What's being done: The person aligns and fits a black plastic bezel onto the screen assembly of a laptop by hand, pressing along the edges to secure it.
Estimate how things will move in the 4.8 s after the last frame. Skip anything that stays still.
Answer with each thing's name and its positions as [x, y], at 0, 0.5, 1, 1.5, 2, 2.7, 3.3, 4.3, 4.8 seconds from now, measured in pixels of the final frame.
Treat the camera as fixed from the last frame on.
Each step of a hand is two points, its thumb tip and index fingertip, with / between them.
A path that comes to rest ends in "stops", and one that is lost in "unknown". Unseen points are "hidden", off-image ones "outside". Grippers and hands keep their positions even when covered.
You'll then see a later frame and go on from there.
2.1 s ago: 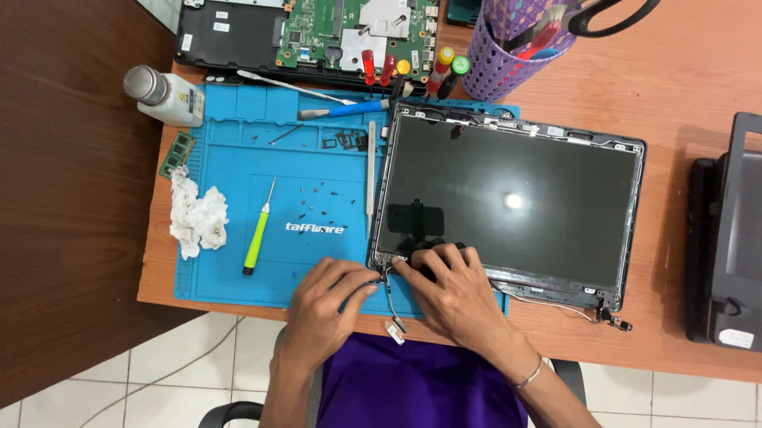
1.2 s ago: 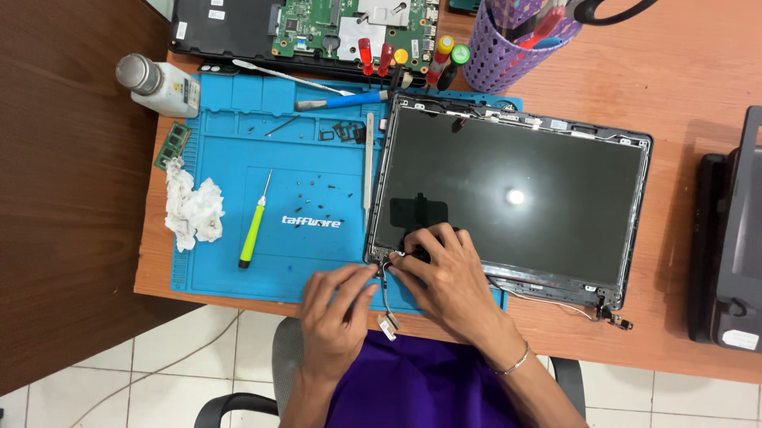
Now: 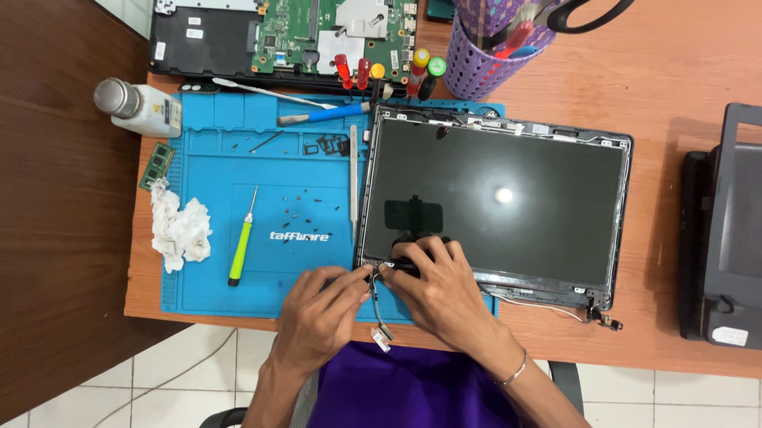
black plastic Acer screen bezel: [736, 214] [736, 214] [736, 214] [736, 214] [736, 214] [736, 214] [736, 214] outside [675, 210]
laptop screen assembly with hinges and cables: [495, 204] [496, 206] [497, 204] [495, 208] [495, 211] [487, 198] [494, 191] [472, 201] [472, 201]
left hand: [364, 297]/[360, 287] [369, 297]/[366, 279] [390, 295]/[380, 271] [354, 207]/[345, 191] [354, 196]/[344, 175] [373, 243]/[375, 233] [470, 237]/[467, 231] [643, 227]/[625, 219] [540, 207]/[528, 202]
right hand: [394, 286]/[387, 272] [431, 282]/[426, 258] [411, 292]/[394, 263] [408, 294]/[388, 266] [404, 295]/[384, 266] [416, 298]/[393, 262] [588, 280]/[596, 253] outside outside

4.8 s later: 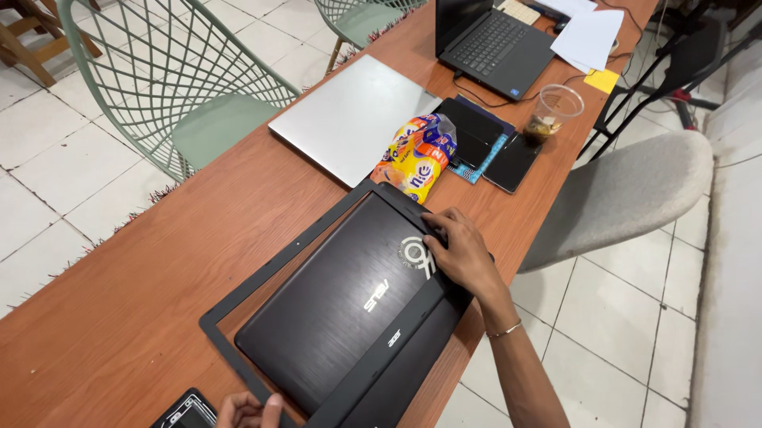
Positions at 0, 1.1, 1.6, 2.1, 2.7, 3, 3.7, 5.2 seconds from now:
black plastic Acer screen bezel: [333, 311] [241, 424] outside outside outside outside outside outside
left hand: [272, 394]/[258, 403] outside outside outside outside outside outside outside
right hand: [426, 238]/[425, 218] [394, 318]/[389, 290] [313, 422]/[306, 384] outside/[248, 427] outside outside outside outside

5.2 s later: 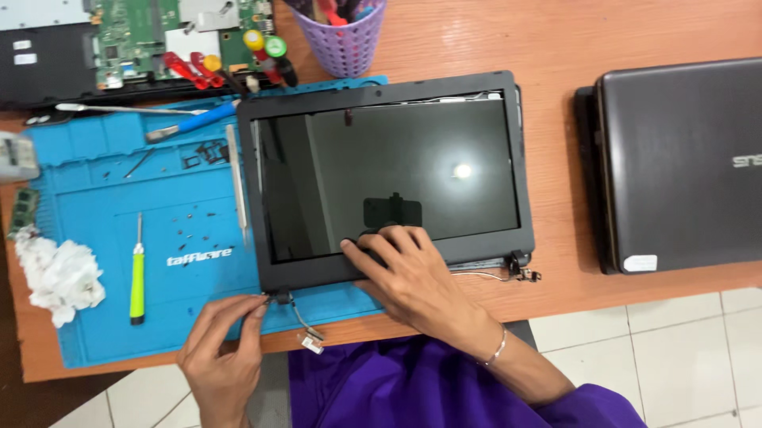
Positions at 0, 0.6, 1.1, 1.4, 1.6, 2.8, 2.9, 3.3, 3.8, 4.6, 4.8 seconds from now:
left hand: [259, 306]/[257, 297] [257, 307]/[254, 300] [255, 309]/[251, 300] [262, 307]/[259, 298] [260, 307]/[258, 298] [264, 310]/[258, 301] [263, 309]/[258, 301] [263, 307]/[257, 302] [268, 307]/[257, 299] [272, 308]/[270, 318] [276, 309]/[273, 319]
right hand: [357, 287]/[346, 242] [352, 290]/[341, 250] [349, 292]/[339, 250] [348, 290]/[340, 249] [346, 289]/[338, 248] [345, 288]/[332, 253] [344, 288]/[333, 252] [352, 285]/[340, 253] stops

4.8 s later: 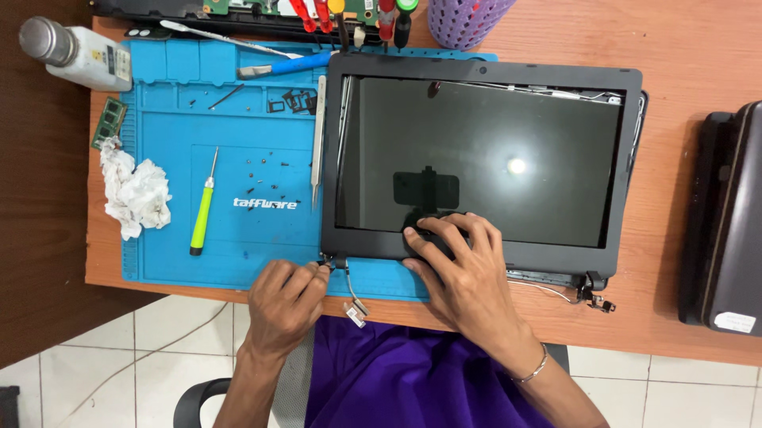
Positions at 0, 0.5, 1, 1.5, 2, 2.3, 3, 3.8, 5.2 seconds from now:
left hand: [325, 270]/[321, 280] [316, 277]/[327, 264] [314, 270]/[322, 263] [312, 269]/[320, 263] [327, 274]/[320, 249] [320, 233]/[318, 211] [314, 232]/[308, 207] [312, 235]/[306, 211] [314, 242]/[326, 230]
right hand: [409, 264]/[410, 233] [405, 266]/[406, 232] [406, 267]/[405, 234] [406, 266]/[405, 233] [409, 267]/[408, 231] [409, 268]/[410, 231] [414, 271]/[418, 232] [421, 281]/[427, 237] [423, 275]/[434, 223]

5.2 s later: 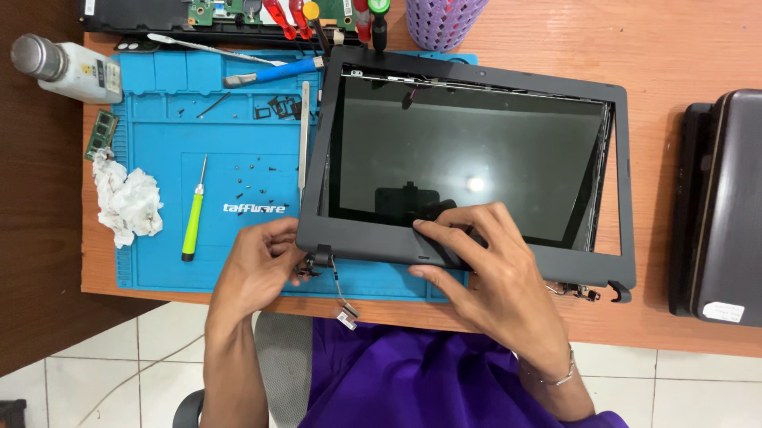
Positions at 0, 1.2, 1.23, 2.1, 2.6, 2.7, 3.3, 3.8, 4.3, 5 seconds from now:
left hand: [307, 246]/[319, 234] [309, 271]/[308, 269] [309, 270]/[309, 267] [310, 260]/[313, 255] [309, 269]/[316, 255] [304, 270]/[314, 257] [321, 268]/[316, 259] [313, 268]/[315, 264] stops
right hand: [414, 273]/[422, 222] [411, 274]/[419, 223] [411, 274]/[419, 223] [409, 275]/[417, 224] [409, 277]/[417, 225] [409, 276]/[416, 226] [404, 267]/[398, 229] [408, 266]/[400, 229] [410, 267]/[400, 229] [391, 268]/[346, 230]

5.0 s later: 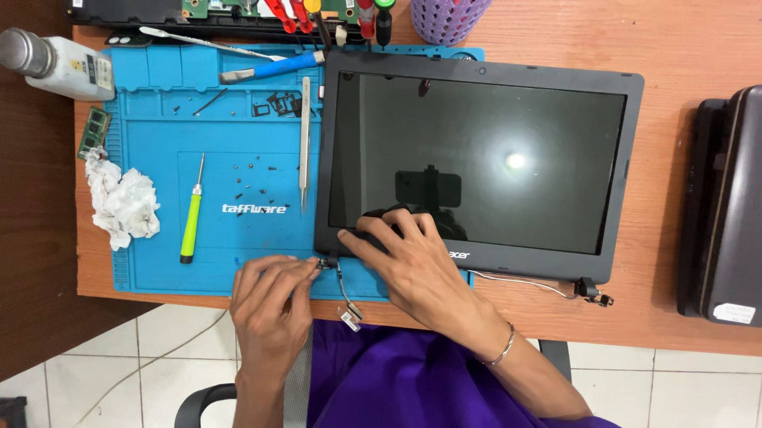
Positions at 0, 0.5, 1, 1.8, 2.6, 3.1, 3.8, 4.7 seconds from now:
black plastic Acer screen bezel: [477, 162] [480, 164] [477, 164] [467, 165] [462, 158] [459, 160] stops
laptop screen assembly with hinges and cables: [477, 164] [480, 165] [477, 164] [465, 165] [460, 161] stops
thin white and black antenna wire: [524, 281] [524, 281] [524, 281] [524, 281] [509, 278] [486, 297] [470, 300] [461, 309]
left hand: [312, 269]/[312, 264] [315, 269]/[316, 264] [300, 279]/[326, 250] [345, 279]/[347, 242] [378, 275]/[372, 237] [370, 261]/[367, 239] [359, 260]/[370, 240] [377, 263]/[373, 233]
right hand: [392, 268]/[346, 229] [378, 271]/[344, 239] [375, 275]/[343, 236] [394, 291]/[363, 246] [541, 322]/[527, 274] [498, 309]/[492, 294] [469, 307]/[473, 300] [471, 325]/[474, 321]

